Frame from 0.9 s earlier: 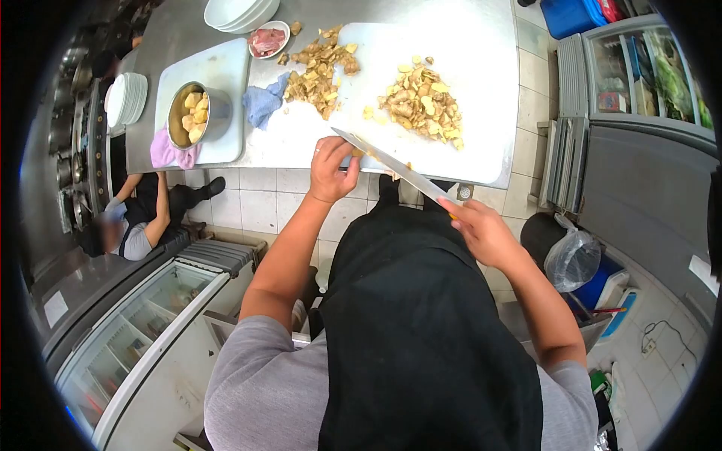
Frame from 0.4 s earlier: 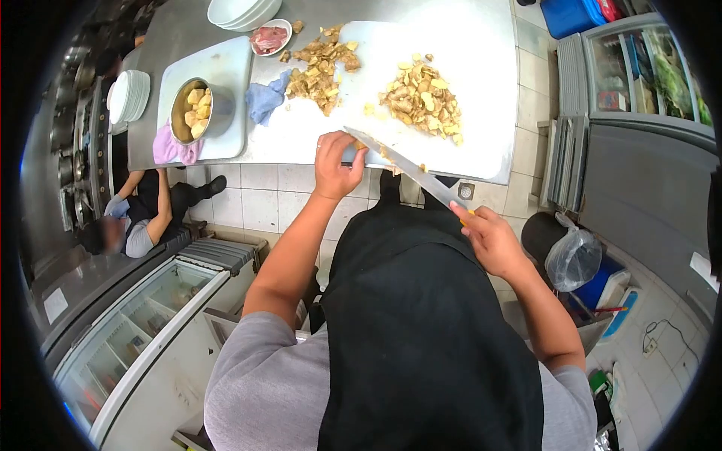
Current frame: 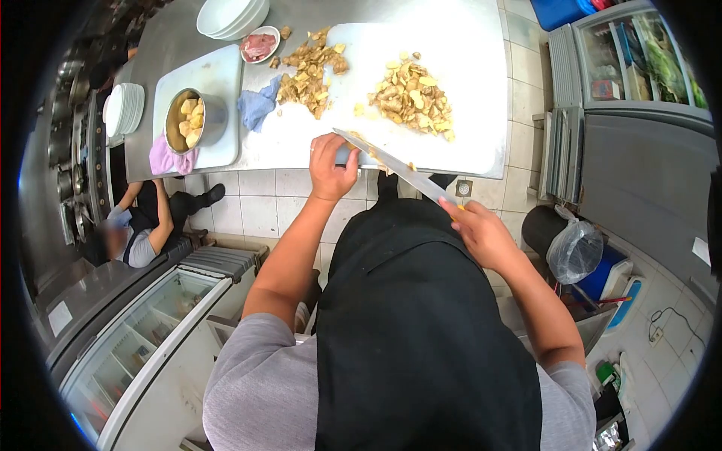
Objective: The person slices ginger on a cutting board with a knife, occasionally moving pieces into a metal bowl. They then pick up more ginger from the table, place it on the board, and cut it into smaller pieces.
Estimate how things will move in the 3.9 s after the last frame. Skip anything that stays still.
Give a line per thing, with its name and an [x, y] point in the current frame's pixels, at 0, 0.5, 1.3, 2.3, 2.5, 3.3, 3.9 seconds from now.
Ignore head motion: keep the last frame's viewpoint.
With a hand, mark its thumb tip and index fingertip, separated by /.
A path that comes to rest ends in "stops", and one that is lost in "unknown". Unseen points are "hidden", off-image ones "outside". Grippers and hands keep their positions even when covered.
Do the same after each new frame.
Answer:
long knife with orange handle: [406, 173] [404, 169] [401, 156] [465, 152] [444, 125] [433, 136] [490, 108]
peeled ginger piece: [351, 147] [348, 151] [349, 144] [196, 111] hidden hidden hidden
metal bowl of peeled ginger: [194, 121] [194, 121] [194, 121] [194, 121] [198, 121] [266, 136] [266, 136]
left hand: [352, 150]/[344, 138] [346, 156]/[342, 146] [353, 154]/[342, 141] [208, 105]/[189, 108] [222, 128]/[220, 127] [468, 209]/[475, 159] [404, 152]/[389, 100]
right hand: [456, 226]/[441, 199] [457, 220]/[440, 195] [444, 200]/[430, 178] [479, 199]/[477, 171] [479, 202]/[480, 174] [478, 196]/[497, 149] [497, 178]/[503, 153]

